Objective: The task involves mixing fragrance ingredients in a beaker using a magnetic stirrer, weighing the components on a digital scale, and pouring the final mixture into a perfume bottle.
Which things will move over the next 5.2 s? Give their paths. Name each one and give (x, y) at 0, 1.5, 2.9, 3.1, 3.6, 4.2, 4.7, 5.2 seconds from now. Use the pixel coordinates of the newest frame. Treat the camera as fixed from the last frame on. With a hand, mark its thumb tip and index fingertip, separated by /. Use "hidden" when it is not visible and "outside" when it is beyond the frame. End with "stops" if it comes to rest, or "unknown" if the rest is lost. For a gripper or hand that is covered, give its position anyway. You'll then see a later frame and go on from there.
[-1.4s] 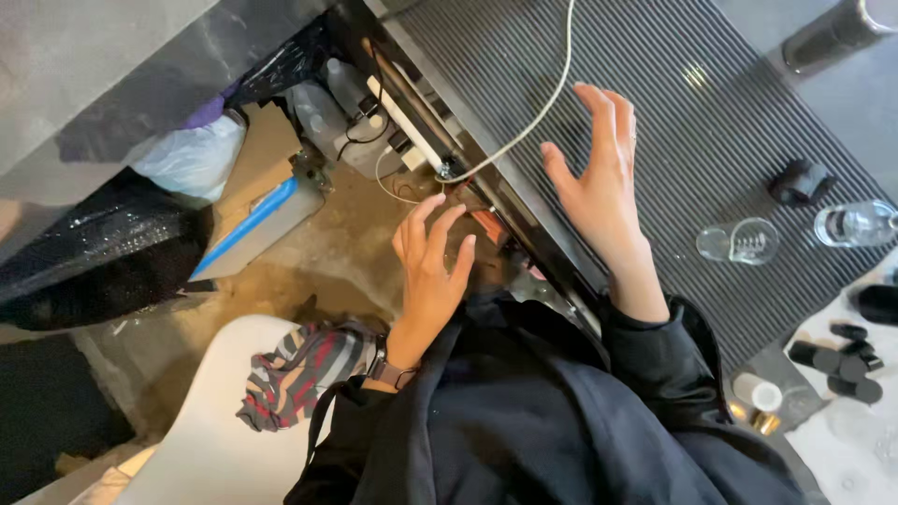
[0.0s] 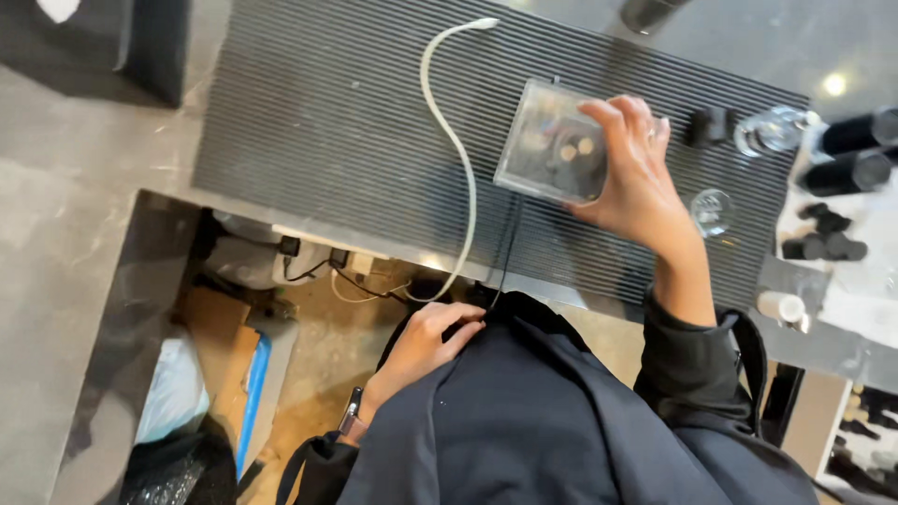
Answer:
clear box magnetic stirrer: (556, 143) (600, 189) stops
empty glass beaker: (710, 213) (700, 216) (798, 207) stops
glass beaker of yellow liquid: hidden hidden outside outside outside outside (742, 232) (650, 180)
small white stir bar: hidden hidden hidden hidden hidden hidden (724, 242) (642, 179)
left hand: (481, 327)/(484, 315) (521, 331)/(501, 294) outside outside outside outside (752, 325)/(721, 228) (649, 262)/(627, 171)
right hand: (566, 207)/(584, 110) (682, 237)/(716, 189) outside outside outside outside (701, 251)/(755, 205) (619, 201)/(666, 157)

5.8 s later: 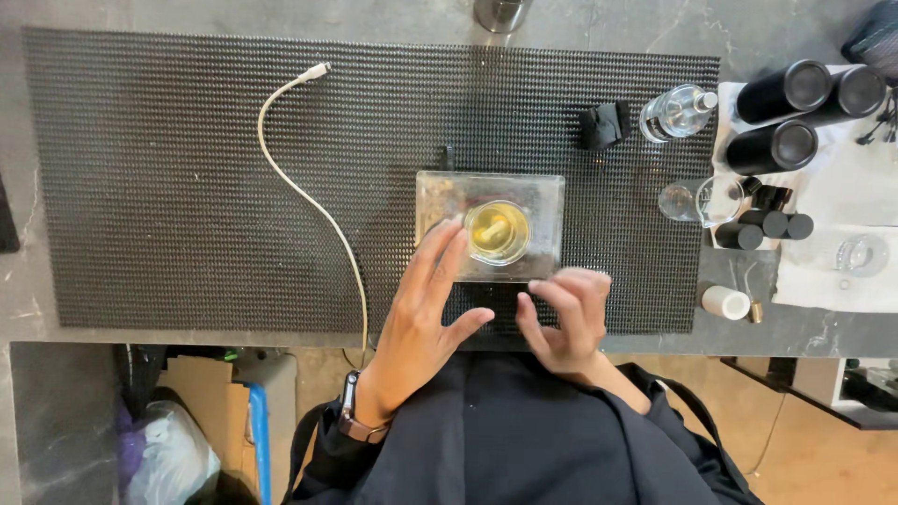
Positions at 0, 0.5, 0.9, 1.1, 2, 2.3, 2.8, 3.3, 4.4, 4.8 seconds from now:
left hand: (497, 311)/(464, 232) (502, 268)/(466, 206) (494, 254)/(472, 205) (493, 255)/(472, 206) (487, 300)/(454, 254) (568, 367)/(569, 342) (695, 379)/(700, 355) (894, 397)/outside outside outside
right hand: (519, 300)/(533, 282) (513, 293)/(519, 290) (512, 291)/(525, 291) (514, 293)/(528, 294) (543, 321)/(553, 297) (587, 353)/(588, 323) outside outside outside outside

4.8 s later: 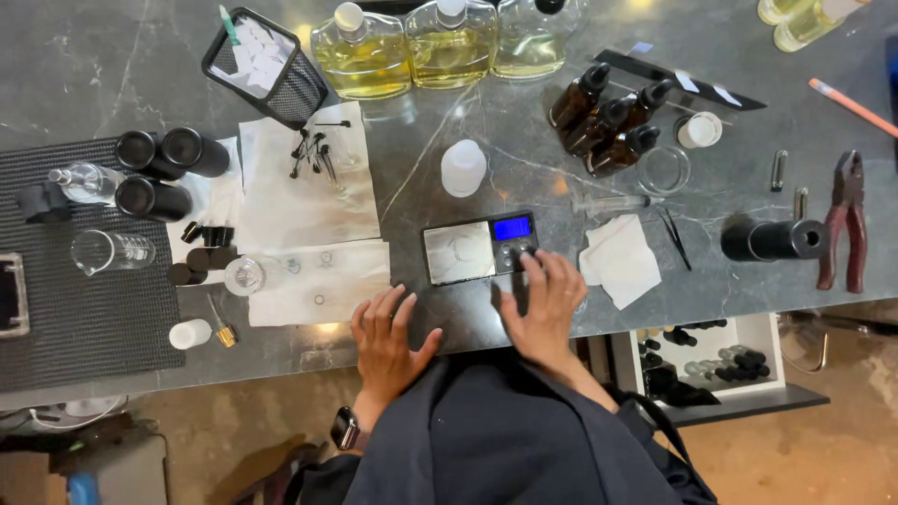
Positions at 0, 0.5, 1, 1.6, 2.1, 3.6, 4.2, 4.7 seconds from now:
digital pocket scale: (481, 247) (480, 248) (480, 252) (484, 250) (482, 238) (447, 168) stops
translucent white plastic bottle: (463, 168) (463, 168) (463, 168) (463, 168) (409, 137) (382, 125) stops
black perfume bottle: (195, 153) (195, 153) (195, 153) (195, 153) (195, 153) (193, 160) (259, 170) (395, 298)
left hand: (441, 328)/(413, 295) (477, 290)/(451, 231) (471, 291)/(450, 226) (471, 291)/(465, 219) (464, 273)/(457, 209) (124, 314)/(73, 276) (126, 294)/(75, 249) (368, 337)/(348, 274)
right hand: (505, 291)/(524, 256) (518, 275)/(525, 253) (521, 276)/(525, 255) (512, 234)/(521, 195) (405, 170)/(406, 112) (166, 198)/(118, 137) (196, 198)/(205, 145) (381, 318)/(395, 279)

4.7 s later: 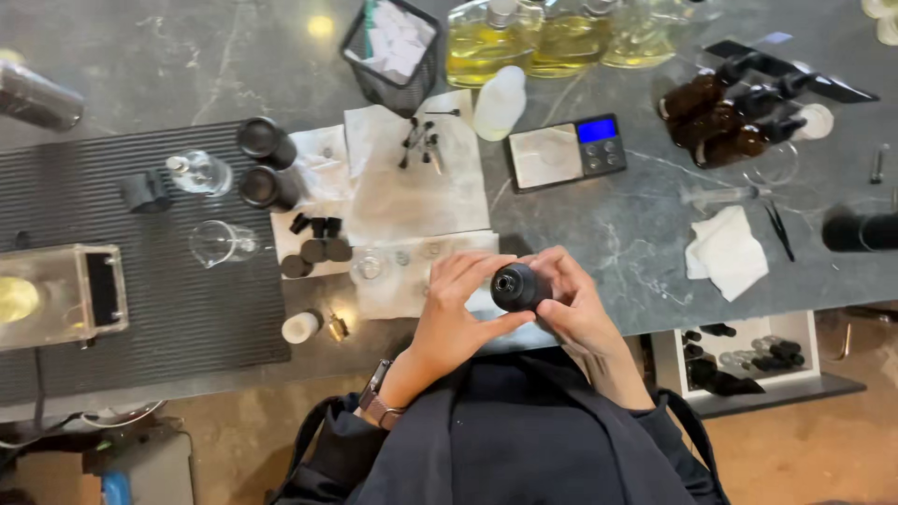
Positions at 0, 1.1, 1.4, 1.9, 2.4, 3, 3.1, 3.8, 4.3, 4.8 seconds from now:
glass beaker of yellow liquid: (13, 299) (13, 299) (13, 299) (13, 299) (13, 299) (13, 299) (13, 299) outside outside (140, 314)
black perfume bottle: (518, 286) (565, 281) stops
small white stir bar: hidden hidden hidden hidden hidden hidden hidden outside outside (113, 320)
left hand: (534, 323)/(514, 260) (597, 317)/(566, 257) (557, 384)/(546, 355) (273, 469)/(242, 415) (92, 348)/(47, 356) (69, 347)/(65, 364) (67, 347)/(66, 365) (14, 299)/outside (24, 298)/outside (173, 327)/(88, 296)
right hand: (538, 304)/(537, 266) (613, 294)/(618, 252) (554, 371)/(533, 356) (228, 446)/(243, 443) (97, 367)/(91, 374) (93, 368)/(86, 373) (93, 367)/(86, 374) (101, 361)/(91, 370) (103, 363)/(91, 373) (144, 375)/(149, 337)

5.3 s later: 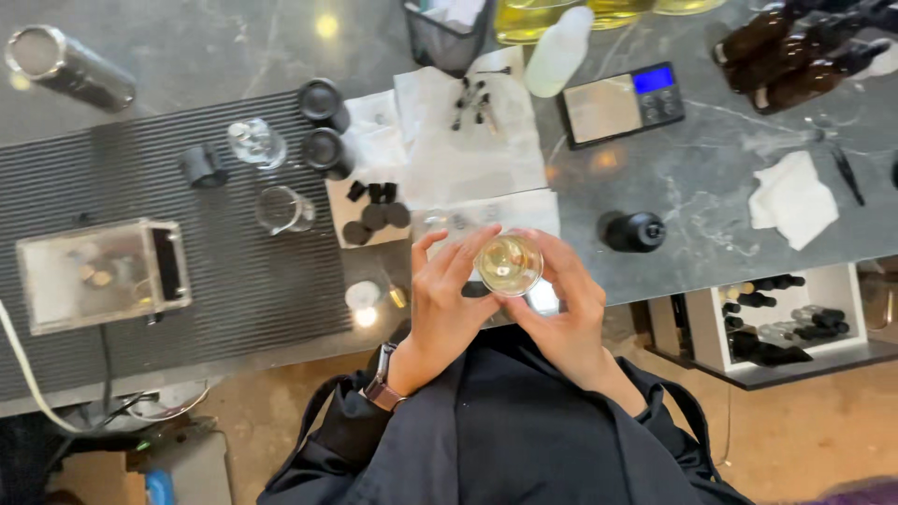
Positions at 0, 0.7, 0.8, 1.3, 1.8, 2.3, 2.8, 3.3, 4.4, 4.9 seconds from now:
glass beaker of yellow liquid: (508, 262) (663, 217) (674, 206) (676, 168) (664, 170) stops
left hand: (510, 283)/(496, 229) (633, 246)/(640, 185) (634, 245)/(619, 184) (427, 375)/(411, 387) (600, 317)/(601, 342) (656, 293)/(647, 312) (657, 290)/(652, 307) (673, 286)/(664, 312) (666, 273)/(664, 295) (668, 214)/(650, 191)
right hand: (494, 284)/(525, 237) (630, 239)/(679, 189) (643, 224)/(696, 175) (661, 190)/(691, 139) (655, 202)/(684, 128) (685, 331)/(654, 301) (713, 282)/(687, 263) (707, 322)/(667, 312) (815, 204)/(802, 174) outside

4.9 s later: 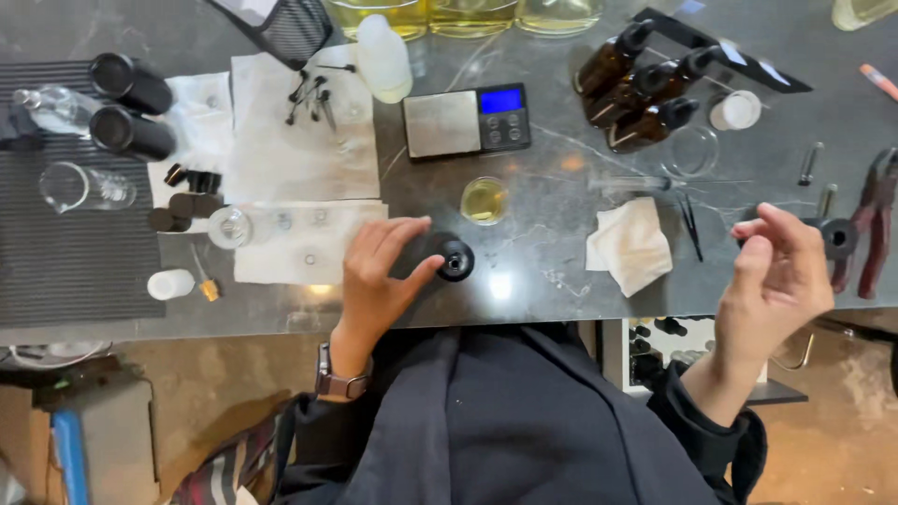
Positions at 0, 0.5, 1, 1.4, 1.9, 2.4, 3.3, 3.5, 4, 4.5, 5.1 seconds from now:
black tweezers: (690, 224) (691, 221) (705, 217) (520, 203) (511, 201) (503, 198) (527, 193) (528, 193) (390, 193) (378, 223) (370, 230)
small white stir bar: hidden hidden hidden hidden (479, 212) (478, 200) (491, 199) (490, 200) (357, 201) hidden hidden
left hand: (441, 252)/(426, 225) (471, 288)/(452, 243) (469, 298)/(435, 237) (446, 298)/(420, 264) (437, 296)/(424, 272) (435, 294)/(426, 270) (423, 297)/(417, 279) (422, 298)/(417, 280) (422, 298)/(416, 276) (376, 282)/(362, 268) (355, 257)/(352, 259)
right hand: (764, 238)/(762, 211) (710, 234)/(715, 223) (716, 228)/(718, 225) (536, 206)/(529, 204) (515, 201)/(504, 202) (533, 195)/(518, 201) (557, 181)/(543, 181) (560, 180)/(546, 180) (398, 182)/(397, 188) (401, 199)/(399, 203) (386, 217)/(385, 222)

